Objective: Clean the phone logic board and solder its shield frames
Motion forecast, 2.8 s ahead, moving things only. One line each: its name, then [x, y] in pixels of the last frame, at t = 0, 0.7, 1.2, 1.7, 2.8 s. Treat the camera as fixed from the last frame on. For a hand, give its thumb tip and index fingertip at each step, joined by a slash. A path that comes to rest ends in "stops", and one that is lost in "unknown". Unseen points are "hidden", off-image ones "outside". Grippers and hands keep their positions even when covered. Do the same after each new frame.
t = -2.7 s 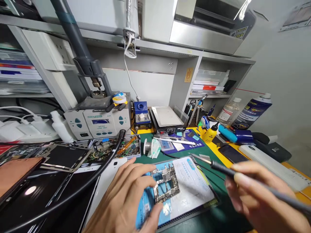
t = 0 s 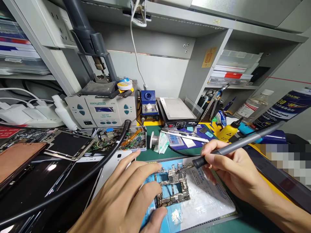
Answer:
grey soldering iron: [227, 149] [226, 150] [226, 150] [223, 151] [216, 163]
left hand: [154, 195]/[159, 196] [157, 197]/[158, 195] [157, 196]/[159, 192] [159, 199]/[158, 188] [163, 199]/[160, 186]
right hand: [205, 153]/[206, 159] [204, 156]/[205, 160] [202, 156]/[204, 160] [203, 155]/[205, 161] [195, 162]/[202, 171]

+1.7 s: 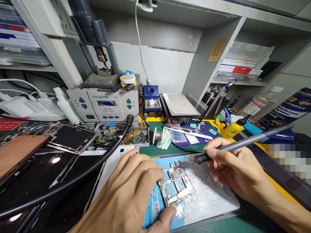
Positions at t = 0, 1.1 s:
grey soldering iron: [231, 148] [222, 160]
right hand: [209, 151]/[211, 158] [200, 158]/[207, 167]

